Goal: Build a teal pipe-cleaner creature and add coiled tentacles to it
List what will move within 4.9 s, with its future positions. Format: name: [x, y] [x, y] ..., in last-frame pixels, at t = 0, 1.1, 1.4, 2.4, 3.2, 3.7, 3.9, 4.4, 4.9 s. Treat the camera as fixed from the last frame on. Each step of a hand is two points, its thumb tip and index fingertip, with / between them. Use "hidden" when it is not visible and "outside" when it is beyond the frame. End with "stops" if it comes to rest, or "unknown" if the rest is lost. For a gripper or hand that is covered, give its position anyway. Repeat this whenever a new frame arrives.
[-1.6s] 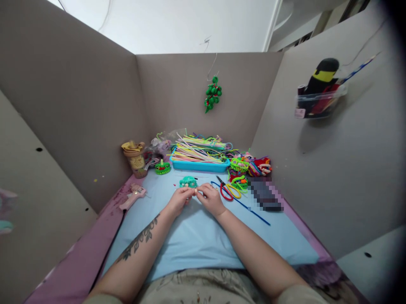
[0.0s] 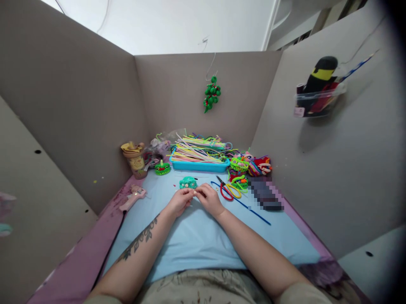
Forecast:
left hand: [197, 191]/[195, 195] [195, 193]/[193, 199] [197, 193]/[196, 194] [196, 191]/[196, 188] [195, 193]/[195, 186] [196, 193]/[194, 188] [196, 193]/[194, 190] [195, 190]/[193, 188] [193, 187]/[193, 187]

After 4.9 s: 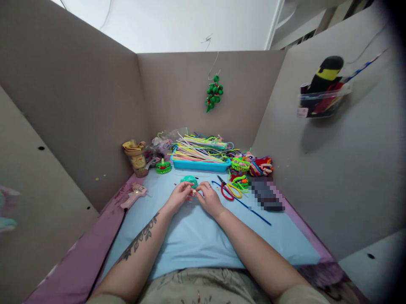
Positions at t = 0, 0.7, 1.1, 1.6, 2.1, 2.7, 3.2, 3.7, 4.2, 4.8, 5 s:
pink hot glue gun: [134, 196] [143, 187] [148, 183] [195, 204] [195, 205] [195, 205] [196, 205] [193, 205] [137, 197] [133, 200] [133, 200]
small cream pipe-cleaner coil: [194, 192] [198, 188] [200, 185] [202, 184] [201, 186] [202, 186] [202, 186] [203, 185] [195, 185] [191, 184] [190, 184]
right hand: [197, 192]/[195, 191] [200, 188]/[199, 188] [200, 185]/[202, 187] [203, 185]/[203, 186] [202, 186]/[201, 188] [202, 187]/[201, 188] [202, 186]/[201, 188] [206, 185]/[205, 185] [196, 185]/[198, 187] [191, 185]/[191, 184] [191, 185]/[191, 184]

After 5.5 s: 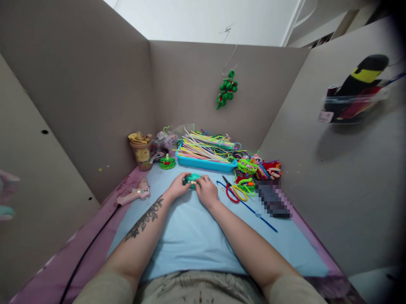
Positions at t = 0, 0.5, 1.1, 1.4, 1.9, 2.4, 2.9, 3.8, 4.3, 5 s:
small cream pipe-cleaner coil: hidden hidden hidden [193, 181] [195, 182] [198, 183] [198, 183] [199, 184] stops
left hand: [190, 184]/[191, 175] [191, 182]/[193, 182] [193, 183]/[193, 183] [192, 183]/[192, 182] [193, 183]/[192, 182] [198, 186]/[197, 184] [198, 186]/[196, 184] [197, 185]/[198, 184] [198, 187]/[197, 185] [198, 188]/[197, 186]
right hand: [197, 184]/[195, 182] [197, 184]/[196, 183] [197, 182]/[197, 182] [204, 181]/[200, 179] [203, 183]/[200, 181] [199, 184]/[197, 185] [200, 184]/[199, 186] [199, 184]/[198, 186] [200, 187]/[198, 189] [201, 187]/[199, 190]

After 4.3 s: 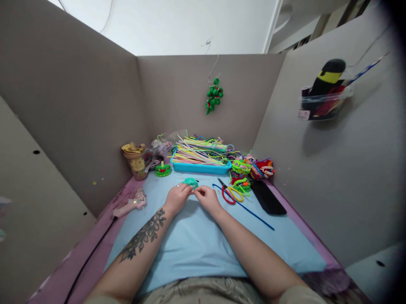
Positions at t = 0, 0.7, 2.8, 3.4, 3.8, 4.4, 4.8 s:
pink hot glue gun: [132, 204] [132, 204] [134, 202] [194, 210] stops
small cream pipe-cleaner coil: [193, 191] [195, 191] [208, 181] [207, 186] [204, 189] stops
left hand: [193, 192]/[192, 190] [194, 194]/[192, 191] [136, 207]/[135, 201] [189, 218]/[192, 207] [191, 220]/[192, 211] stops
right hand: [196, 192]/[193, 194] [197, 192]/[195, 195] [209, 186]/[209, 185] [208, 190]/[207, 190] [205, 192]/[204, 191] stops

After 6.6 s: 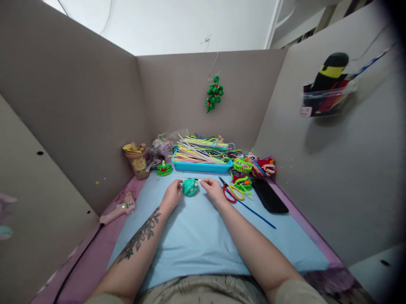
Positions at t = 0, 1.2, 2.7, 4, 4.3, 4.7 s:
small cream pipe-cleaner coil: [199, 182] [195, 186] [186, 189] stops
left hand: [178, 190]/[184, 182] [187, 190]/[188, 179] [188, 189]/[185, 177] [184, 187]/[186, 179] [189, 190]/[192, 183] [184, 190]/[187, 178]
right hand: [200, 182]/[201, 184] [197, 188]/[197, 190] [190, 188]/[191, 181] [198, 189]/[192, 187] stops

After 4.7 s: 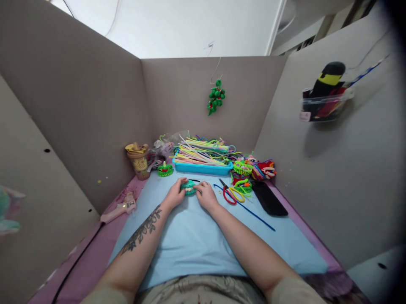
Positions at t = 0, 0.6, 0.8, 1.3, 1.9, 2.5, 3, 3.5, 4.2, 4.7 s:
left hand: [184, 190]/[187, 179] [183, 190]/[186, 181] [183, 190]/[186, 181] [185, 191]/[188, 182] [187, 193]/[193, 188] [187, 192]/[193, 188] [187, 192]/[192, 187] [187, 192]/[192, 185] [186, 192]/[191, 183] [185, 191]/[185, 180]

